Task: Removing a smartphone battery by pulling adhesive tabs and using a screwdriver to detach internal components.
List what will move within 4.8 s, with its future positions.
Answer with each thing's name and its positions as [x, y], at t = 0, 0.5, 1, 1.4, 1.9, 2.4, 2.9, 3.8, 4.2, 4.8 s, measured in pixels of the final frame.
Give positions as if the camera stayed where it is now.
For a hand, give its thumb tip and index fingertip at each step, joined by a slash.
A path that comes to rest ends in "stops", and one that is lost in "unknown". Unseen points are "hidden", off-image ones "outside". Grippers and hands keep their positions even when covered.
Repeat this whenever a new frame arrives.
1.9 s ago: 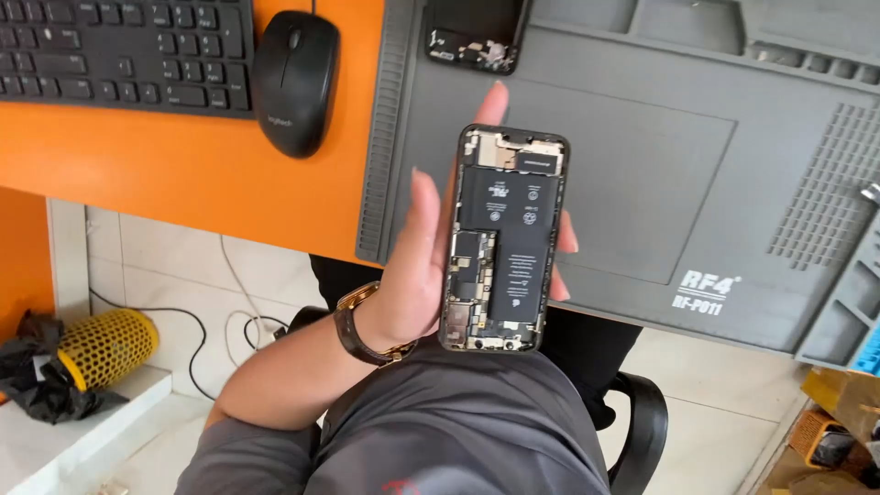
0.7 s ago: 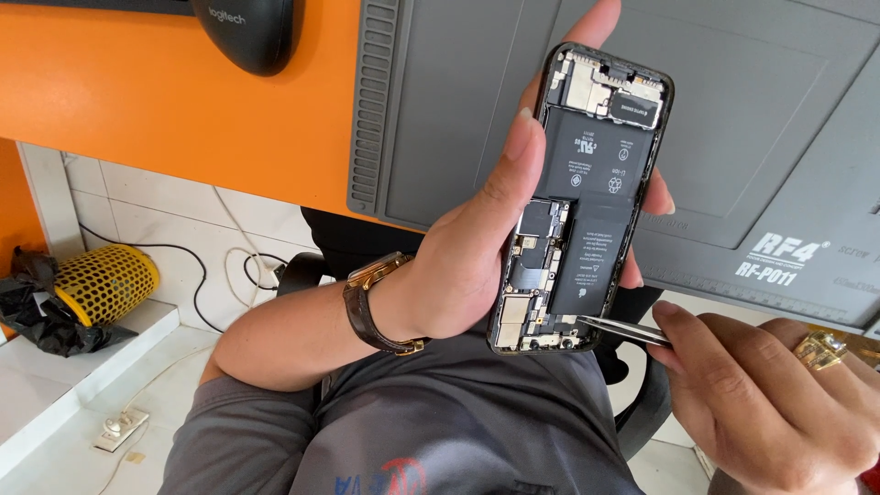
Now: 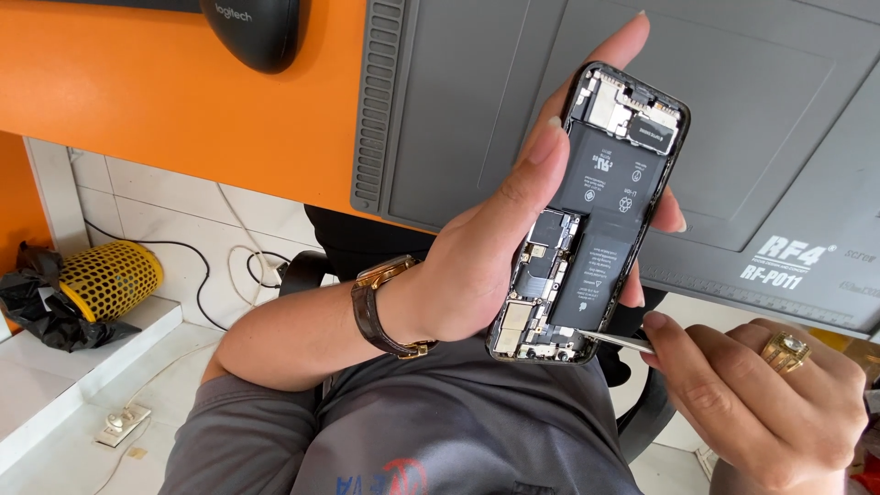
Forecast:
opened smartphone with exposed battery: [590, 214] [594, 220] [593, 212] [593, 201] [598, 202] [596, 198] [598, 208] [601, 201] [600, 198] [587, 207]
metal tweezers: [622, 341] [623, 343] [624, 336] [625, 327] [629, 327] [623, 322] [625, 332] [630, 328] [625, 320] [608, 334]
left hand: [550, 131]/[632, 30] [575, 129]/[645, 47] [570, 117]/[641, 38] [565, 113]/[636, 31] [576, 122]/[652, 33] [576, 126]/[641, 25] [583, 129]/[652, 41] [632, 195]/[659, 29] [609, 262]/[652, 27] [626, 242]/[671, 41]
right hand: [652, 334]/[656, 332] [653, 335]/[656, 326] [656, 344]/[654, 319] [667, 324]/[663, 316] [672, 344]/[646, 304] [648, 321]/[647, 317] [654, 325]/[647, 325] [663, 335]/[647, 306] [639, 323]/[636, 296] [619, 333]/[622, 312]

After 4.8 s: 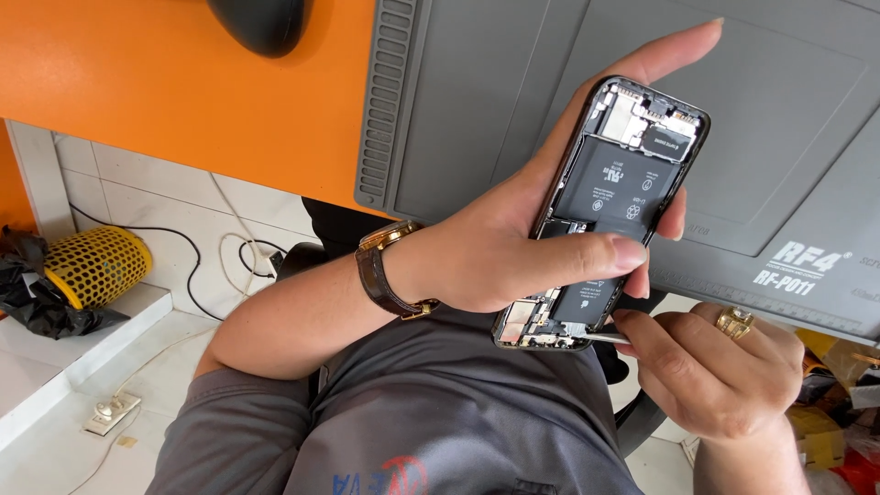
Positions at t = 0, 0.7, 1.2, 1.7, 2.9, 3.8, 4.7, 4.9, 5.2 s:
opened smartphone with exposed battery: [602, 214] [600, 221] [600, 223] [598, 225] [594, 229] [591, 233] [586, 238] stops
metal tweezers: [612, 338] [606, 355] [604, 366] [598, 386] [582, 423] [571, 461] outside outside outside
white adhesive pull strip: [576, 331] [573, 344] [569, 351] [566, 361] [557, 382] [550, 400] [541, 415] [539, 419] [535, 426]
left hand: [645, 255]/[697, 43] [654, 226]/[694, 42] [653, 221]/[698, 42] [648, 221]/[697, 44] [620, 262]/[685, 46] [626, 261]/[689, 45] [620, 259]/[671, 66] [615, 255]/[660, 68] [608, 250]/[650, 75]
right hand: [623, 339]/[626, 317] [632, 345]/[624, 329] [622, 358]/[621, 342] [610, 376]/[616, 358] [595, 402]/[602, 389] [583, 443]/[587, 422] [568, 480]/[576, 460] [565, 483]/[573, 468] outside/[569, 482]

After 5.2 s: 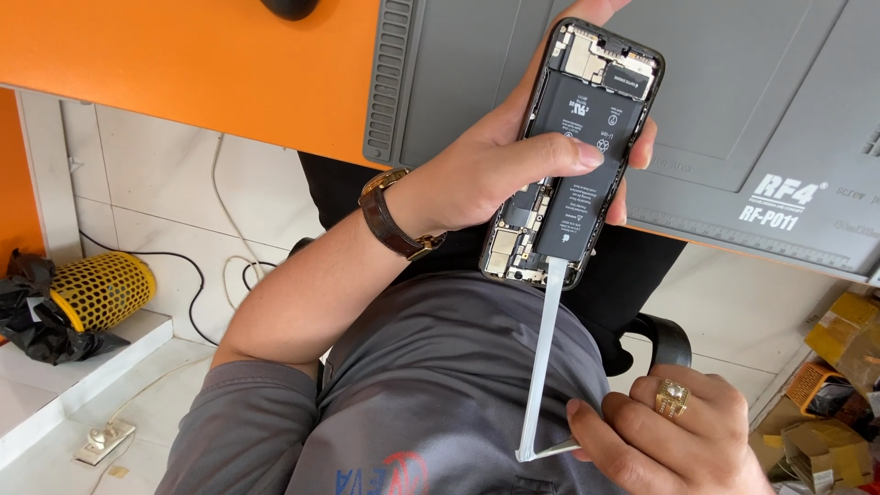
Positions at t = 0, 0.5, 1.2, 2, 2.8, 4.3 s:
opened smartphone with exposed battery: [572, 154] [571, 155] [569, 166] [567, 170] [565, 176] [567, 168]
metal tweezers: [558, 451] [553, 474] outside outside outside hidden
white adhesive pull strip: [540, 360] [537, 371] [532, 383] [532, 396] [529, 403] [523, 398]
left hand: [596, 152]/[622, 9] [594, 154]/[621, 19] [593, 165]/[625, 115] [592, 168]/[626, 120] [591, 170]/[621, 123] [589, 162]/[629, 116]
right hand: [570, 433]/[577, 412] [566, 460]/[569, 432] [563, 487]/[565, 457] outside/[568, 478] outside outside

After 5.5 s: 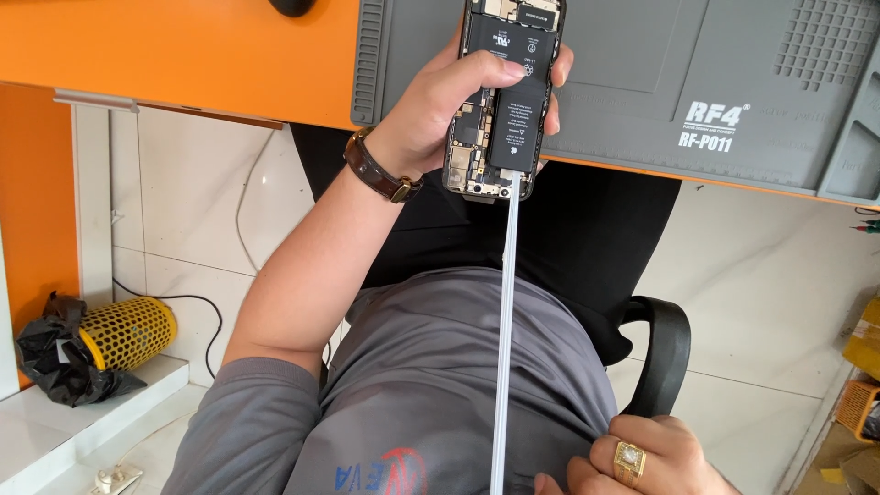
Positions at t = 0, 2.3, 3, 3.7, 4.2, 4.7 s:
opened smartphone with exposed battery: [506, 85] [550, 72] [528, 62] [562, 43] stops
metal tweezers: hidden hidden hidden [709, 259] [726, 254] [605, 230]
white adhesive pull strip: [505, 337] hidden [708, 245] [770, 274] [829, 267] [813, 332]
left hand: [520, 69]/[552, 43] [572, 24]/outside [612, 5]/[563, 36] [704, 282]/[725, 215] [674, 269]/[699, 255] [604, 241]/[620, 239]
right hand: [534, 467]/[592, 484] outside/[861, 414] [702, 256]/[676, 256] [761, 269]/[722, 268] [815, 273]/[792, 276] [806, 327]/[833, 343]

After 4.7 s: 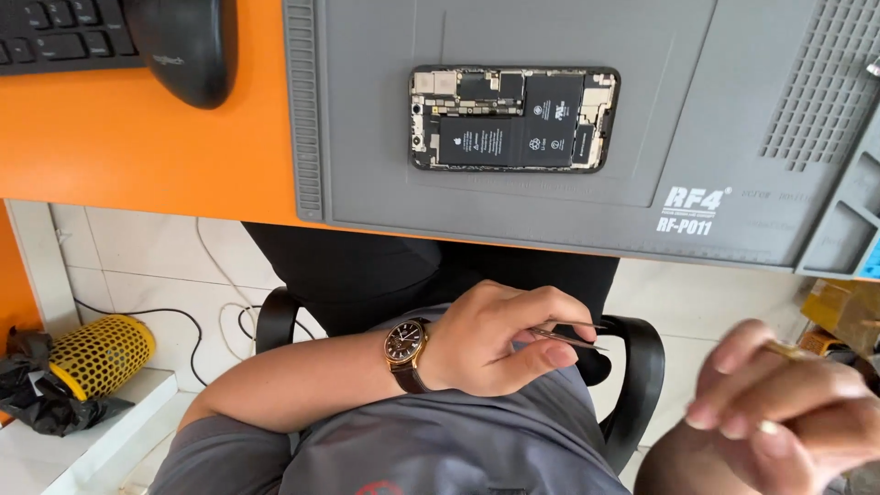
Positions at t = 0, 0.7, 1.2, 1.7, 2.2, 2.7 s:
opened smartphone with exposed battery: [514, 120] [514, 120] [514, 120] [514, 120] [514, 120] [527, 99]
metal tweezers: [567, 334] [564, 306] [459, 217] [279, 88] [356, 53] [299, 63]
left hand: [565, 348]/[583, 328] [545, 302]/[540, 304] [487, 233]/[495, 175] [290, 104]/[292, 63] [389, 114]/[387, 59] [507, 134]/[573, 51]
right hand: [763, 424]/[787, 441] [632, 338]/[614, 364] [645, 330]/[646, 336] outside unknown

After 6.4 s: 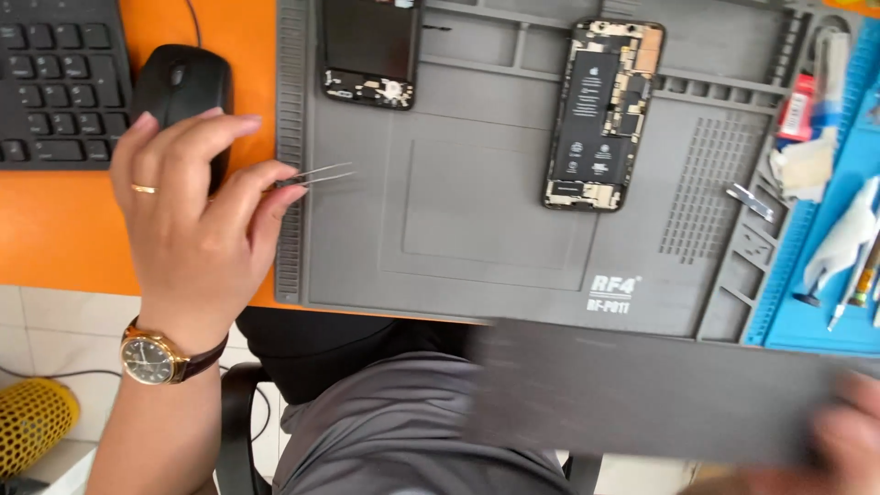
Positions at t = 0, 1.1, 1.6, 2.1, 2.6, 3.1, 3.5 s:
metal tweezers: [311, 176] [410, 187] [442, 180] [442, 180] [442, 180] [442, 180] hidden
yellow and brass screwdriver: [866, 275] [719, 214] [633, 216] [625, 211] [606, 207] [557, 198] [560, 199]
left hand: [299, 168]/[284, 176] [424, 170]/[424, 184] [502, 226]/[473, 182] [452, 168]/[457, 174] [434, 158]/[461, 166] [393, 168]/[430, 172] [396, 166]/[429, 176]

